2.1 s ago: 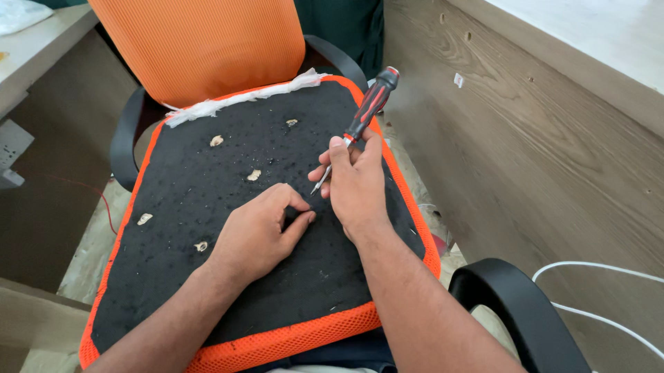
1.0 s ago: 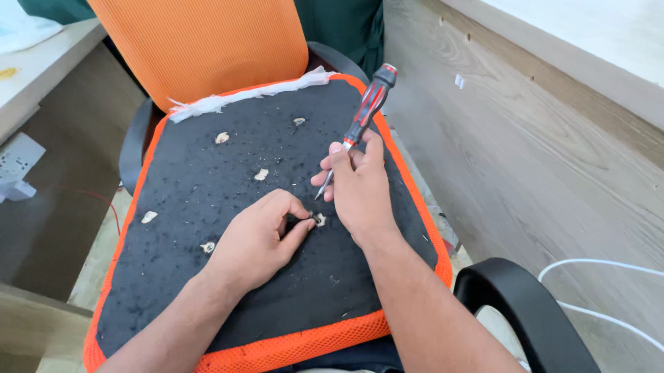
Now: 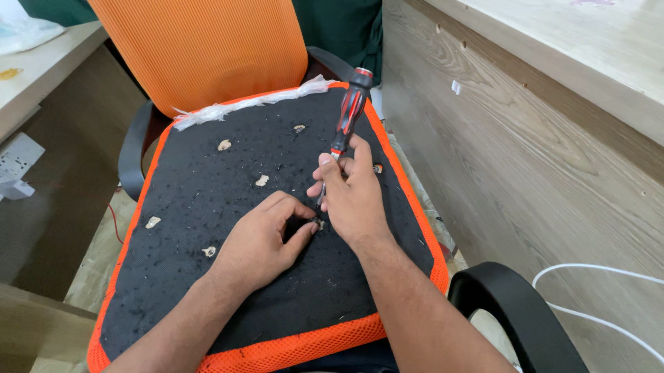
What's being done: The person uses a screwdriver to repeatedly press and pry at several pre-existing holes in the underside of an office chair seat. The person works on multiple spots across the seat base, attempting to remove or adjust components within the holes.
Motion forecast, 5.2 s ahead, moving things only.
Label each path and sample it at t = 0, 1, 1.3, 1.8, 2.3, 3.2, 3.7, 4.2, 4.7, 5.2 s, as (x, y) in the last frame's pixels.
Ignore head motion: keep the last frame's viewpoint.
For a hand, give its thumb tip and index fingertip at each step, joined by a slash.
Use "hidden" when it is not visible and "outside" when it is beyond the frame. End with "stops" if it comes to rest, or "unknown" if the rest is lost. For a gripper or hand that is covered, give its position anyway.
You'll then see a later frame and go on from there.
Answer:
red and black screwdriver: (341, 139) (282, 161) (280, 159) (297, 156) (282, 154) (290, 151) (289, 153) (285, 154) (281, 155) (300, 150)
small black screw: (316, 220) hidden hidden hidden (304, 225) stops
left hand: (314, 232)/(308, 220) (298, 230)/(285, 197) (292, 229)/(280, 184) (288, 227)/(273, 187) (286, 229)/(278, 189) stops
right hand: (323, 158)/(337, 138) (289, 203)/(289, 197) (284, 199)/(280, 198) (291, 188)/(280, 186) (289, 193)/(278, 187) (292, 192)/(285, 187) (295, 196)/(284, 189) (295, 203)/(286, 196) (293, 204)/(289, 194) (296, 196)/(285, 185)

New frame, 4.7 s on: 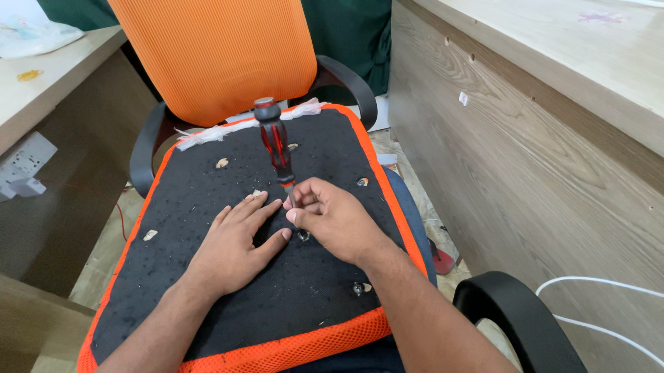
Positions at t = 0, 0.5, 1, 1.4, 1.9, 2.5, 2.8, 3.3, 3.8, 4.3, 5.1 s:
red and black screwdriver: (283, 166) (301, 162) (288, 166) (281, 168) (294, 163) (293, 164) (275, 177) (289, 173) (297, 168) (282, 169) (288, 165)
left hand: (286, 236)/(279, 201) (287, 236)/(277, 202) (286, 236)/(279, 200) (286, 236)/(277, 199) (286, 237)/(278, 201) (286, 237)/(277, 201) (285, 236)/(276, 203) (285, 237)/(277, 202) (290, 244)/(279, 200) stops

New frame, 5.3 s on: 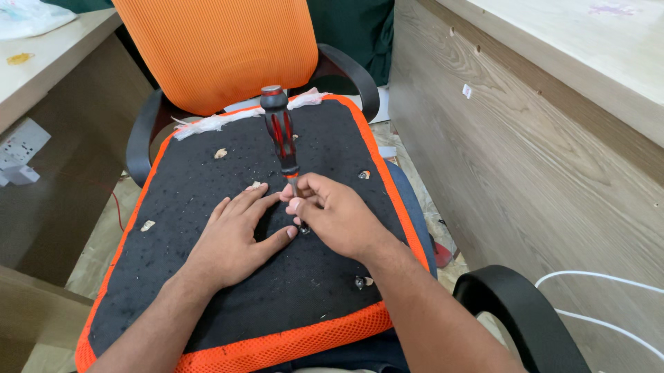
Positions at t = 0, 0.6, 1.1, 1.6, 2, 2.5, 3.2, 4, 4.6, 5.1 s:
red and black screwdriver: (287, 157) (283, 156) (287, 149) (230, 164) (266, 153) (300, 152) (298, 155) (293, 162) (289, 161) (295, 157)
black seat cushion with orange trim: (258, 223) (258, 223) (258, 223) (270, 224) (285, 220) (272, 223) (266, 221) stops
left hand: (291, 233)/(277, 193) (247, 238)/(247, 205) (188, 233)/(171, 210) (197, 239)/(177, 206) (212, 231)/(199, 200) (296, 244)/(294, 209) (307, 235)/(309, 218) (311, 234)/(295, 231) stops
right hand: (287, 202)/(281, 194) (285, 208)/(290, 200) (285, 196)/(288, 191) (217, 214)/(220, 208) (256, 196)/(259, 192) (287, 194)/(289, 192) (299, 198)/(298, 189) (294, 205)/(302, 206) (298, 204)/(303, 197) (295, 205)/(299, 193)

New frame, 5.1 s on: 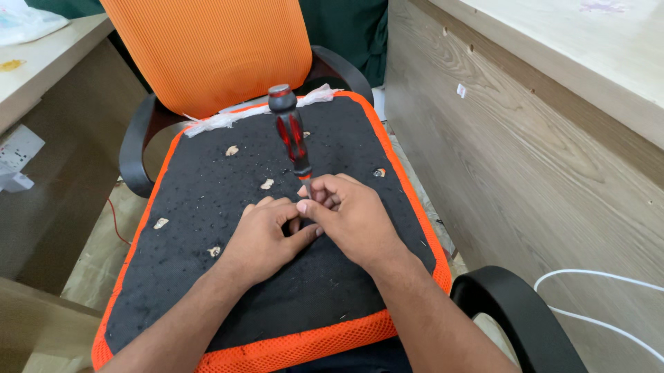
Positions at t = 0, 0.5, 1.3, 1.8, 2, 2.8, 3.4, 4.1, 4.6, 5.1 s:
red and black screwdriver: (299, 157) (294, 163) (291, 167) (299, 150) (309, 144) (329, 135) (329, 136) stops
left hand: (319, 233)/(299, 231) (317, 231)/(298, 230) (317, 231)/(297, 228) (321, 234)/(309, 223) (321, 231)/(311, 223) (324, 230)/(313, 216) (324, 231)/(310, 220) (333, 221)/(308, 222) (323, 220)/(305, 232) (295, 229)/(273, 234)
right hand: (300, 205)/(303, 193) (300, 209)/(300, 195) (301, 206)/(296, 199) (317, 194)/(308, 184) (327, 185)/(318, 172) (340, 178)/(334, 165) stops

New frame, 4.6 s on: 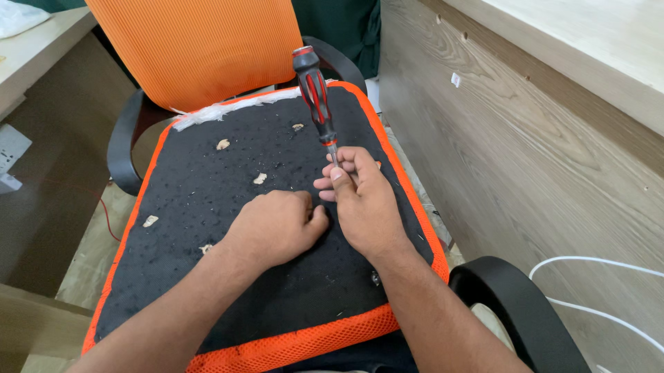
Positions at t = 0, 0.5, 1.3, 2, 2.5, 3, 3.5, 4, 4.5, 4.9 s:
red and black screwdriver: (325, 125) (327, 123) (260, 158) (259, 167) (208, 171) (178, 180) (165, 187) (169, 187) (198, 174) (171, 190)
small black screw: hidden hidden (172, 258) (200, 252) (206, 246) (195, 245) (196, 247) stops
left hand: (317, 212)/(299, 225) (289, 222)/(267, 227) (170, 268)/(187, 244) (193, 252)/(205, 256) (195, 252)/(202, 246) (195, 259)/(195, 251) (198, 260)/(198, 245) (207, 260)/(197, 255) (201, 262)/(197, 250) (207, 259)/(193, 253)
right hand: (336, 168)/(329, 159) (337, 168)/(331, 157) (248, 197)/(237, 193) (252, 203)/(243, 202) (210, 213)/(200, 210) (188, 221)/(178, 216) (184, 226)/(174, 215) (188, 228)/(191, 225) (191, 219)/(191, 213) (180, 228)/(179, 218)

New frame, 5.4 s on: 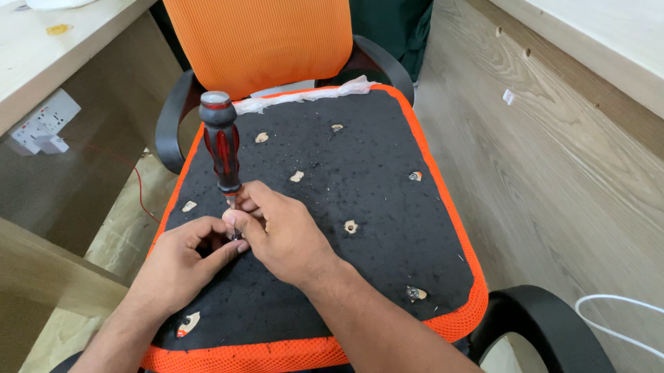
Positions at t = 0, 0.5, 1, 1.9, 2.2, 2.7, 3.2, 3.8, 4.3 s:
red and black screwdriver: (227, 173) (212, 178) (212, 164) (222, 175) (217, 172) (224, 165) (201, 178) (221, 166) (228, 161)
left hand: (241, 247)/(236, 237) (237, 247)/(236, 235) (235, 245)/(235, 221) (241, 248)/(238, 221) (236, 241)/(229, 205) (242, 246)/(238, 216) (240, 244)/(234, 223) (237, 243)/(235, 214) (238, 245)/(235, 211)
right hand: (231, 214)/(231, 200) (225, 217)/(226, 205) (218, 215)/(217, 200) (220, 220)/(225, 215) (221, 218)/(226, 213) (219, 216)/(232, 218) (218, 220)/(229, 215) (226, 216)/(230, 206) (230, 211)/(230, 198)

